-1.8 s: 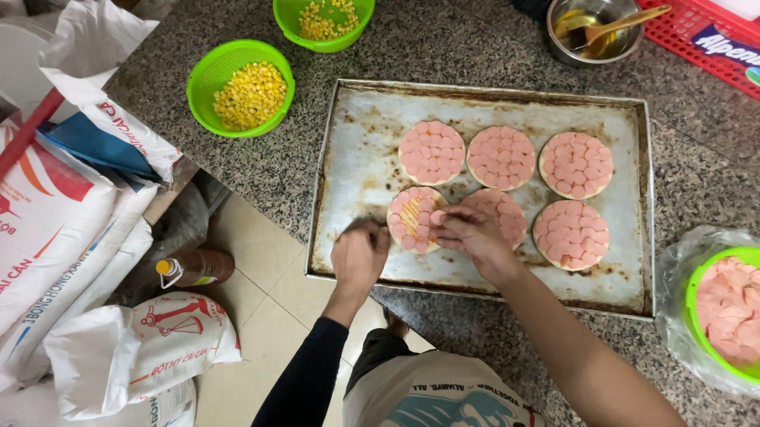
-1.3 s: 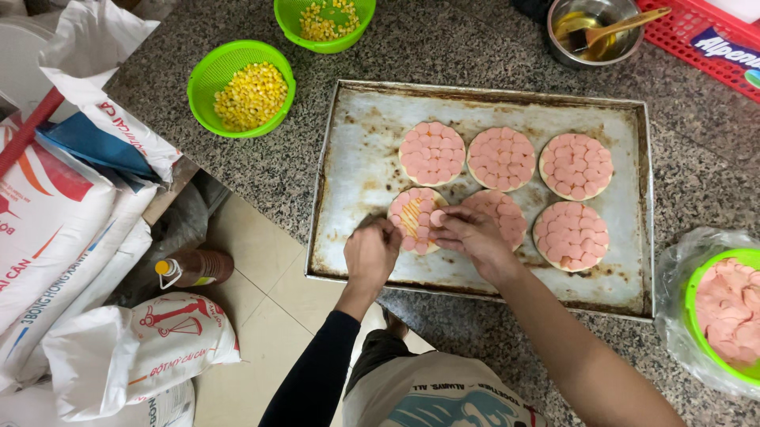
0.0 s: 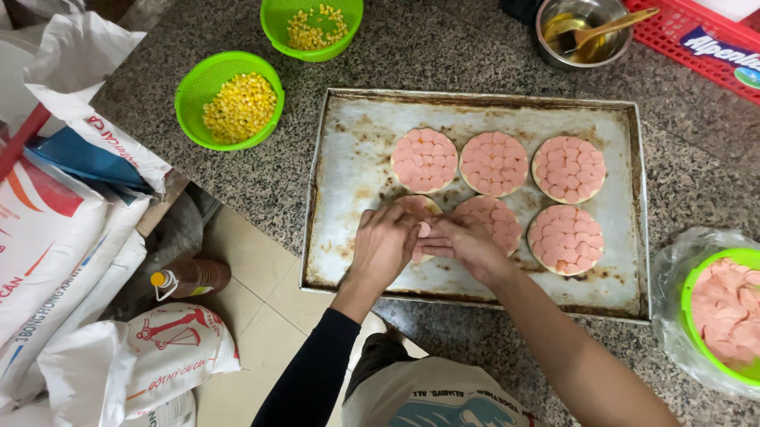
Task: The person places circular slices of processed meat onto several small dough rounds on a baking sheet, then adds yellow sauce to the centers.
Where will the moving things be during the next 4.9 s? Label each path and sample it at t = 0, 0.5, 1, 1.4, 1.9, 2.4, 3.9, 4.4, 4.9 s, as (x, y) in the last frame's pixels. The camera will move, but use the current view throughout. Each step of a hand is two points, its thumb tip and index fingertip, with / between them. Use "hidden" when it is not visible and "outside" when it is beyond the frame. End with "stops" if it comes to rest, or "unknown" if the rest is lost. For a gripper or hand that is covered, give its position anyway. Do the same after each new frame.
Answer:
handful of pink meat slices: (424, 229) (449, 218) (449, 216) (438, 219) (435, 220) hidden hidden hidden hidden
handful of pink meat slices: hidden hidden hidden hidden hidden hidden hidden (749, 293) (712, 289)
left hand: (415, 229)/(417, 219) (394, 208)/(388, 216) (407, 209)/(402, 211) (421, 213)/(421, 206) (395, 216)/(391, 213) (402, 223)/(396, 220) (719, 305)/(711, 298) (704, 300)/(699, 292) (732, 322)/(728, 307)
right hand: (436, 221)/(424, 222) (450, 211)/(446, 212) (454, 214)/(447, 210) (440, 221)/(434, 214) (442, 218)/(433, 218) (447, 214)/(439, 217) outside outside/(756, 275) (745, 283)/(719, 267)

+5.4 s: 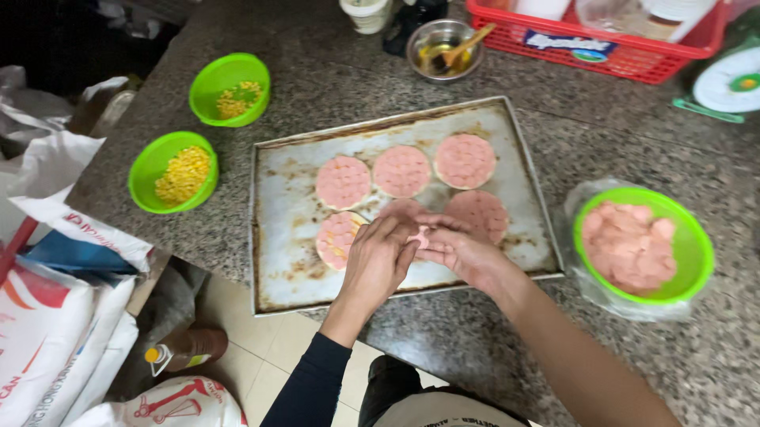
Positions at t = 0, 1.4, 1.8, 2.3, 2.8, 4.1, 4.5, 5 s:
handful of pink meat slices: (422, 237) (354, 235) (358, 240) (354, 242) (340, 243) (344, 226) (341, 232) (337, 229)
left hand: (416, 244)/(414, 233) (299, 234)/(299, 235) (320, 250)/(317, 253) (315, 237)/(312, 235) (299, 229)/(298, 233) (333, 232)/(333, 217) (323, 233)/(323, 226) (322, 226)/(324, 219)
right hand: (427, 232)/(417, 220) (355, 226)/(348, 223) (353, 227)/(351, 229) (352, 226)/(348, 233) (338, 233)/(334, 231) (349, 203)/(328, 204) (342, 213)/(323, 211) (348, 197)/(320, 210)

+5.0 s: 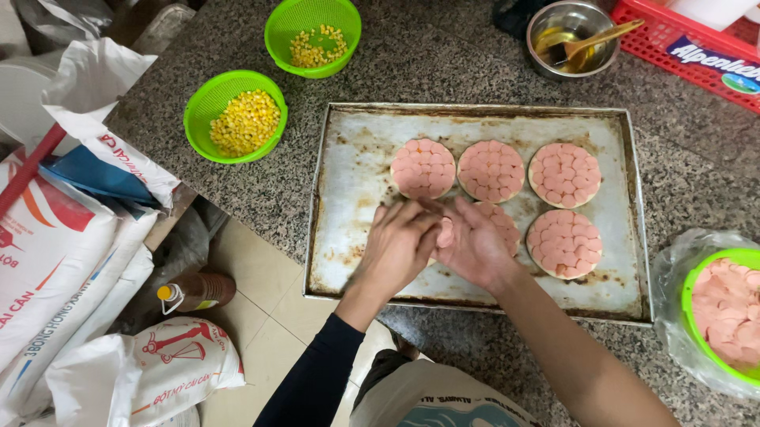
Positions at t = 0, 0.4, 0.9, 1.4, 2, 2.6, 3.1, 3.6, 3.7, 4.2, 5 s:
handful of pink meat slices: (444, 234) (443, 243) (437, 236) (441, 228) (446, 233) (440, 234) (480, 217) (479, 217) (473, 217) (458, 225) (496, 227)
left hand: (434, 230)/(437, 222) (434, 244)/(433, 237) (423, 228)/(420, 224) (384, 223)/(381, 223) (396, 234)/(391, 235) (435, 227)/(434, 225) (437, 211)/(435, 212) (436, 204)/(430, 191) (436, 204)/(429, 190) (435, 212)/(436, 210) (442, 217)/(436, 221)
right hand: (459, 198)/(419, 204) (452, 209)/(421, 214) (434, 214)/(410, 216) (438, 219)/(428, 223) (445, 226)/(440, 230) (446, 234)/(436, 235) (477, 210)/(471, 209) (478, 211)/(469, 210) (473, 213)/(465, 213) (470, 222)/(458, 218) (499, 204)/(485, 204)

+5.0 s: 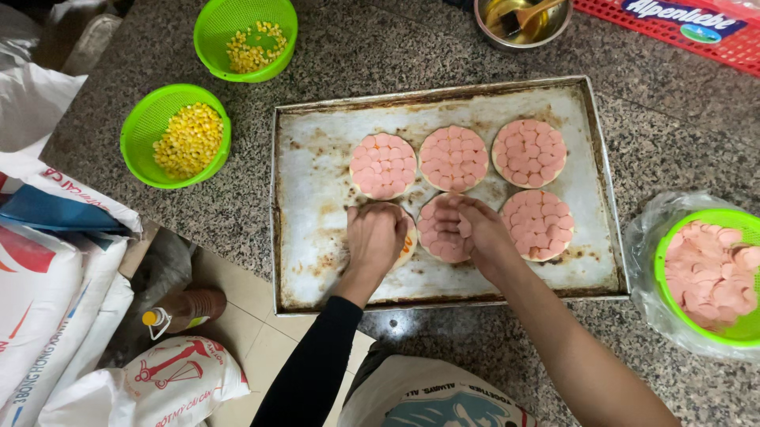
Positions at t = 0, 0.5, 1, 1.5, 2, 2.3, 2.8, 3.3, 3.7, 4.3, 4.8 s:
handful of pink meat slices: (461, 225) (450, 219) (420, 223) (417, 230) (435, 219) (446, 218) (445, 218) (429, 222) (444, 230) (438, 231) (419, 241)
left hand: (406, 222)/(400, 227) (416, 220)/(414, 214) (409, 226)/(411, 215) (405, 238)/(403, 233) (396, 226)/(393, 224) (400, 234)/(395, 243) (409, 234)/(402, 232) (414, 230)/(409, 229) (382, 223)/(383, 217) (400, 245)/(395, 244) (406, 241)/(406, 234)
right hand: (461, 202)/(447, 203) (456, 193)/(439, 191) (427, 217)/(420, 214) (426, 219)/(422, 220) (444, 209)/(434, 210) (447, 214)/(441, 213) (448, 211)/(440, 212) (435, 223)/(425, 221) (438, 223)/(429, 215) (434, 225)/(427, 228) (430, 243)/(419, 232)

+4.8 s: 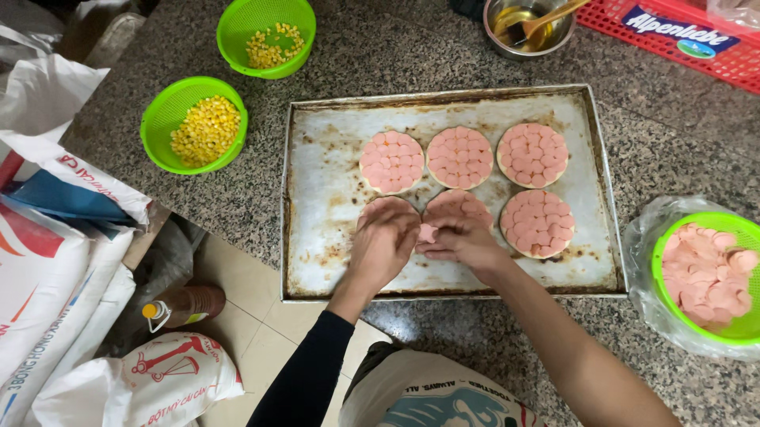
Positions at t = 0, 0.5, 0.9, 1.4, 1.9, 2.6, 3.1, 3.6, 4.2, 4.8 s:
handful of pink meat slices: hidden hidden hidden hidden hidden hidden hidden hidden (696, 256) (647, 256)
left hand: (415, 231)/(415, 224) (386, 231)/(384, 229) (399, 245)/(391, 242) (402, 238)/(399, 243) (385, 207)/(387, 200) (402, 207)/(396, 207) (529, 226)/(528, 221) (674, 297)/(673, 286) (674, 287)/(672, 277) (661, 269)/(654, 251)
right hand: (437, 235)/(426, 226) (439, 221)/(432, 219) (436, 223)/(429, 221) (433, 226)/(428, 221) (438, 215)/(432, 214) (449, 208)/(441, 212) (628, 235)/(612, 233) (751, 275)/(759, 261) (699, 254)/(698, 247) (643, 251)/(625, 245)

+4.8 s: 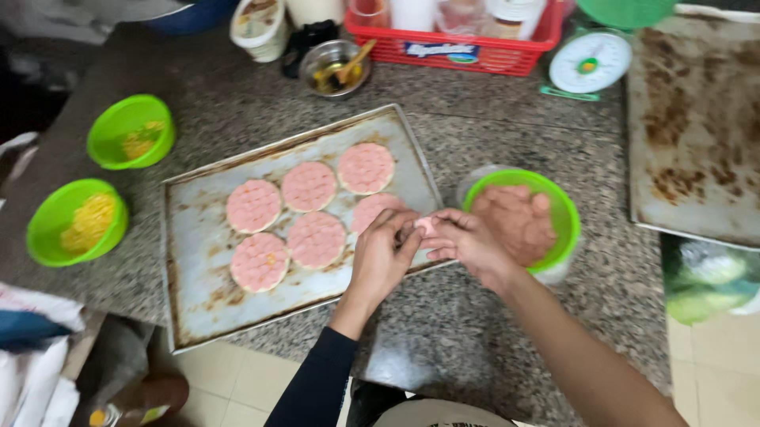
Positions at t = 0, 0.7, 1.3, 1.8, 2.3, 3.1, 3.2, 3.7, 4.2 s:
clear plastic bag: (534, 273) (534, 273) (534, 273) (534, 273) (534, 273) (534, 273) (534, 273) (534, 273) (509, 273)
handful of pink meat slices: (426, 225) (298, 234) (284, 243) (263, 255) hidden hidden hidden hidden hidden
left hand: (419, 231)/(415, 218) (220, 252)/(218, 264) (255, 259)/(250, 264) (247, 258)/(248, 257) (249, 268)/(253, 263) (210, 241)/(215, 234) (231, 230)/(235, 225) (424, 214)/(427, 204) (487, 216)/(463, 216)
right hand: (434, 223)/(426, 223) (296, 235)/(300, 233) (275, 246)/(280, 247) (270, 257)/(272, 254) (284, 251)/(285, 251) (311, 223)/(309, 226) (341, 216)/(336, 221) (591, 231)/(589, 238) (574, 238)/(571, 236)

